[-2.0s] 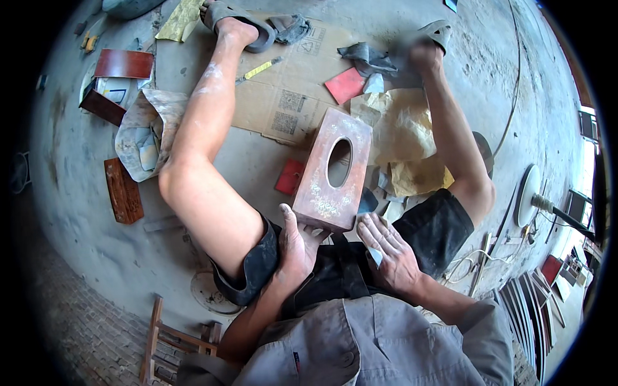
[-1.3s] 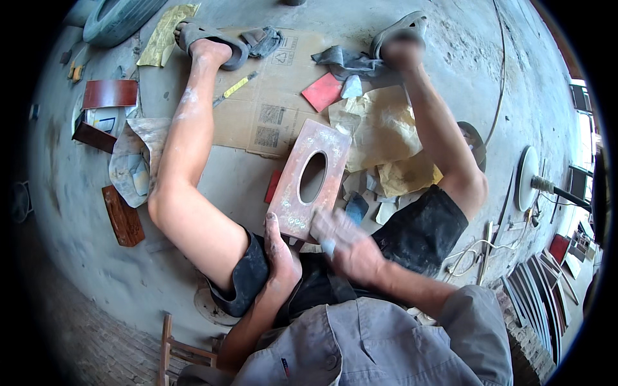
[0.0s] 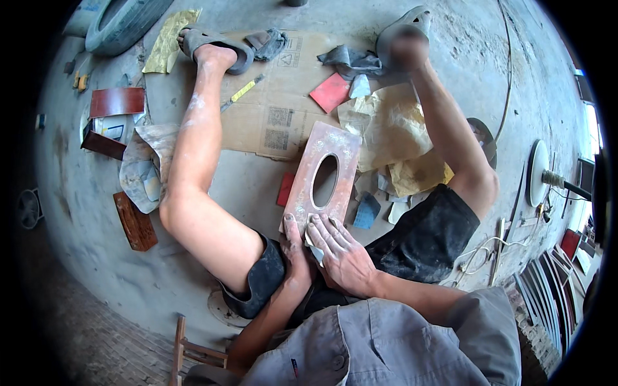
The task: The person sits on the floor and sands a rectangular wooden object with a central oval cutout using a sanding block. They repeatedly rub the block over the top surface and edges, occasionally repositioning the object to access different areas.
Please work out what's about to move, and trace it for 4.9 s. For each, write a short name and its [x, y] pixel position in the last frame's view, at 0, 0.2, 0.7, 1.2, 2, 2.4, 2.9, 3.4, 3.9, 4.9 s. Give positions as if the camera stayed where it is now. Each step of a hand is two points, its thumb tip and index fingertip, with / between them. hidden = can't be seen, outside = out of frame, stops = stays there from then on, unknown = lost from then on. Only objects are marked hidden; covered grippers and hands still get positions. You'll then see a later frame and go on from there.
gray-blue sanding pad: [316, 251] [314, 245] [312, 245] [319, 163] [339, 142] [347, 148] [346, 144] [316, 126] [306, 216] [330, 256]
left hand: [288, 219]/[299, 215] [287, 217]/[298, 213] [289, 218]/[301, 211] [286, 218]/[291, 210] [282, 219]/[288, 212] [282, 218]/[289, 211] [280, 219]/[285, 213] [282, 219]/[281, 214] [281, 217]/[295, 200] [279, 214]/[298, 204]
right hand: [322, 257]/[313, 224] [320, 255]/[312, 221] [319, 249]/[307, 218] [318, 178]/[313, 152] [335, 152]/[339, 130] [339, 166]/[348, 141] [339, 160]/[348, 137] [315, 142]/[314, 127] [316, 215]/[287, 193] [339, 255]/[315, 225]

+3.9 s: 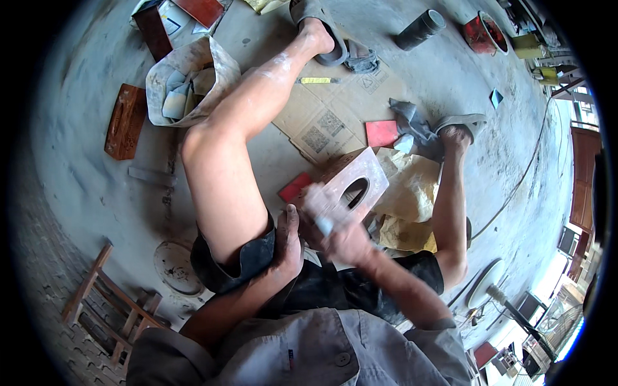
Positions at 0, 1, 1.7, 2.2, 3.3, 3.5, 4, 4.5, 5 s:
wooden tissue box with oval cutout: [347, 193] [347, 193] [341, 196] [341, 193] [321, 176] [323, 175] [324, 173] [331, 169] [335, 167]
gray-blue sanding pad: [323, 222] [327, 266] [339, 239] [346, 255] [380, 202] stops
pale blue sanding pad: [404, 144] [404, 144] [404, 144] [404, 144] [407, 151] [392, 175] [348, 199] [329, 218] [304, 205]
left hand: [288, 209]/[304, 201] [288, 205]/[305, 206] [275, 200]/[298, 196] [277, 196]/[302, 194] [254, 177]/[270, 176] [257, 174]/[275, 172] [280, 177]/[281, 170] [298, 189]/[264, 157] [275, 189]/[292, 182]
right hand: [323, 225]/[314, 192] [326, 269]/[326, 234] [332, 246]/[343, 216] [337, 265]/[341, 237] [411, 157]/[408, 153] [403, 180]/[398, 167] [368, 203]/[357, 190] [341, 211]/[336, 203] [315, 196]/[311, 194]

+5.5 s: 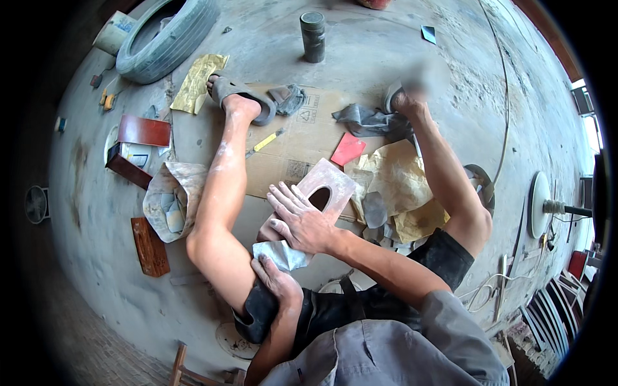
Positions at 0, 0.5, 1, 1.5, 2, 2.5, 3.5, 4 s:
wooden tissue box with oval cutout: [315, 201] [308, 216] [306, 221] [312, 216] stops
pale blue sanding pad: [281, 255] [277, 250] [274, 252] [280, 251] [279, 253] [277, 249] [352, 214] [346, 233]
left hand: [262, 256]/[268, 252] [258, 251]/[267, 239] [257, 253]/[266, 239] [261, 252]/[271, 239] [260, 252]/[272, 239] [260, 247]/[271, 233] [271, 240]/[267, 239] [282, 231]/[276, 237]
right hand: [274, 225]/[273, 194] [316, 165]/[324, 147] [308, 189]/[315, 167] [305, 238]/[306, 203] [310, 260]/[305, 228] [334, 240]/[339, 209] [357, 230]/[359, 220] [364, 250]/[349, 221]

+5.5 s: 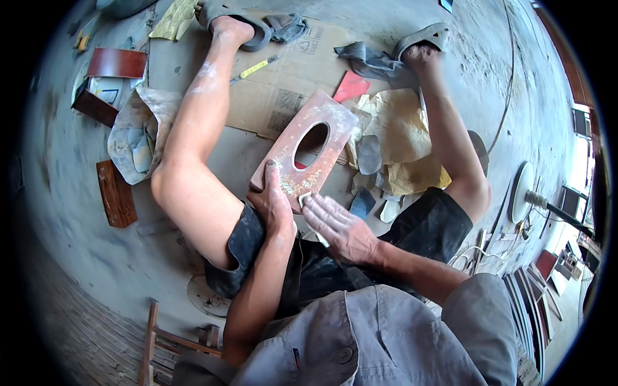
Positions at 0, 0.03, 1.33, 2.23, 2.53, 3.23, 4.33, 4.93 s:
wooden tissue box with oval cutout: [307, 151] [306, 151] [302, 162] [305, 161] [306, 161] [307, 158] [308, 163] [307, 164]
pale blue sanding pad: [311, 216] [310, 217] [324, 174] [337, 145] [337, 145] [345, 128] [317, 102] [317, 109]
left hand: [271, 163]/[256, 175] [271, 163]/[257, 174] [264, 183]/[263, 180] [263, 182]/[269, 183] [262, 181]/[268, 182] [264, 180]/[267, 181] [270, 182]/[270, 184] [271, 182]/[262, 184]
right hand: [328, 236]/[307, 207] [330, 228]/[312, 198] [322, 190]/[331, 156] [334, 160]/[345, 131] [332, 163]/[342, 135] [339, 150]/[349, 122] [316, 121]/[315, 98] [311, 140]/[312, 109]

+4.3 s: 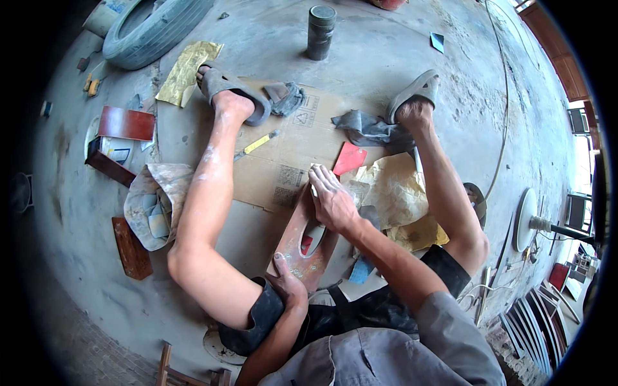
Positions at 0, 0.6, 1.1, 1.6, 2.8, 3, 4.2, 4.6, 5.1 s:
pale blue sanding pad: [316, 179] [316, 186] [322, 196] [322, 203] [334, 201] [324, 206] [335, 210] [333, 235] [335, 215]
left hand: [276, 255]/[276, 253] [277, 255]/[269, 253] [273, 255]/[270, 252] [274, 255]/[271, 253] [276, 254]/[272, 255] [276, 253]/[270, 253] [289, 246]/[280, 257] stops
right hand: [315, 197]/[313, 174] [311, 216]/[311, 186] [318, 219]/[320, 191] [323, 225]/[323, 197] [335, 224]/[335, 199] [328, 230]/[321, 204] [355, 219]/[331, 205] [355, 239]/[328, 231] [358, 233]/[328, 221]

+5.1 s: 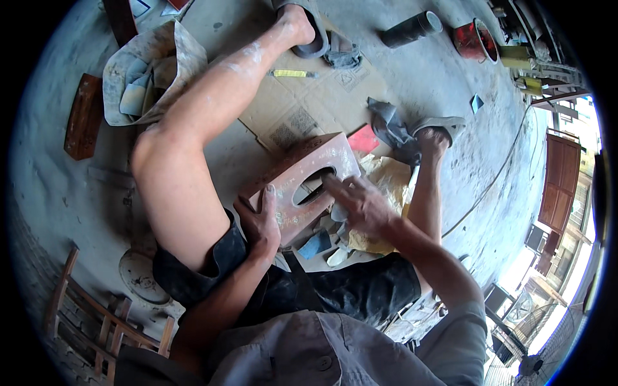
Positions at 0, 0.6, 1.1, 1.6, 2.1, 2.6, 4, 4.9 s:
wooden tissue box with oval cutout: [305, 188] [304, 185] [302, 185] [305, 184] [307, 185] [311, 186] [288, 181] [291, 180]
pale blue sanding pad: [331, 182] [338, 171] [323, 164] [302, 183] [364, 162] [334, 148] [296, 158] [345, 167]
left hand: [269, 189]/[243, 193] [269, 189]/[242, 192] [264, 188]/[240, 189] [267, 187]/[242, 190] [265, 189]/[253, 196] [241, 192]/[274, 195] [228, 191]/[232, 193] [248, 199]/[233, 192]
right hand: [342, 211]/[324, 185] [340, 186]/[342, 159] [324, 191]/[322, 160] [308, 207]/[308, 172] [366, 173]/[368, 151] [332, 182]/[323, 154] [296, 186]/[302, 157] [339, 198]/[342, 171]

